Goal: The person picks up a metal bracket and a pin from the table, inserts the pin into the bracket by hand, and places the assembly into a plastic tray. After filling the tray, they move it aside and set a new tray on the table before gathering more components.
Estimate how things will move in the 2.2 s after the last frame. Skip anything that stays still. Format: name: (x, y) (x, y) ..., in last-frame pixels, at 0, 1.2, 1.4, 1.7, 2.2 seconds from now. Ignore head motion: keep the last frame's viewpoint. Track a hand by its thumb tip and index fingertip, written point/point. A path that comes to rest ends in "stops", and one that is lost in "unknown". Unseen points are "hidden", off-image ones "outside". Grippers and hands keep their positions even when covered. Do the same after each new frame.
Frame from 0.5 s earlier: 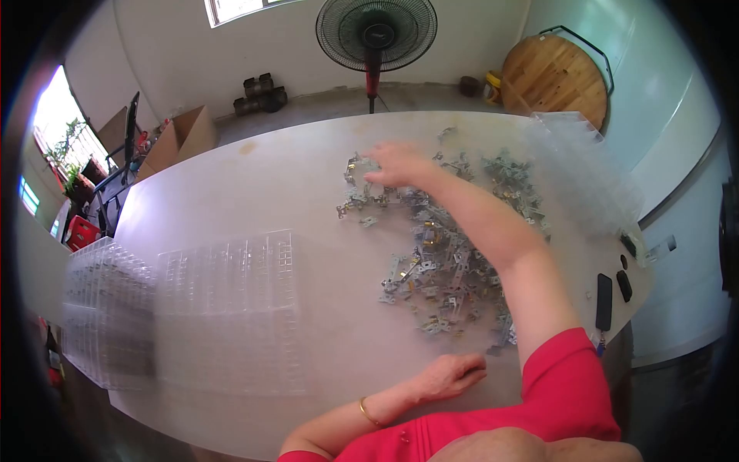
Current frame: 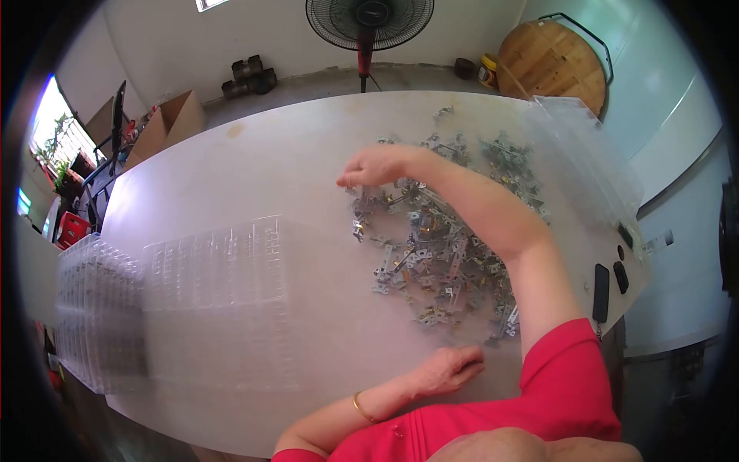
small metal bracket: (443, 113) (418, 129) (407, 130) (409, 139) (409, 139)
left hand: (481, 369)/(477, 364) (480, 367)/(477, 362) (479, 367)/(478, 361) (478, 358)/(475, 357) (454, 328)/(453, 326)
right hand: (342, 180)/(350, 181) (410, 127)/(420, 128) (403, 138)/(409, 136) (432, 197)/(427, 183) (523, 344)/(543, 300)

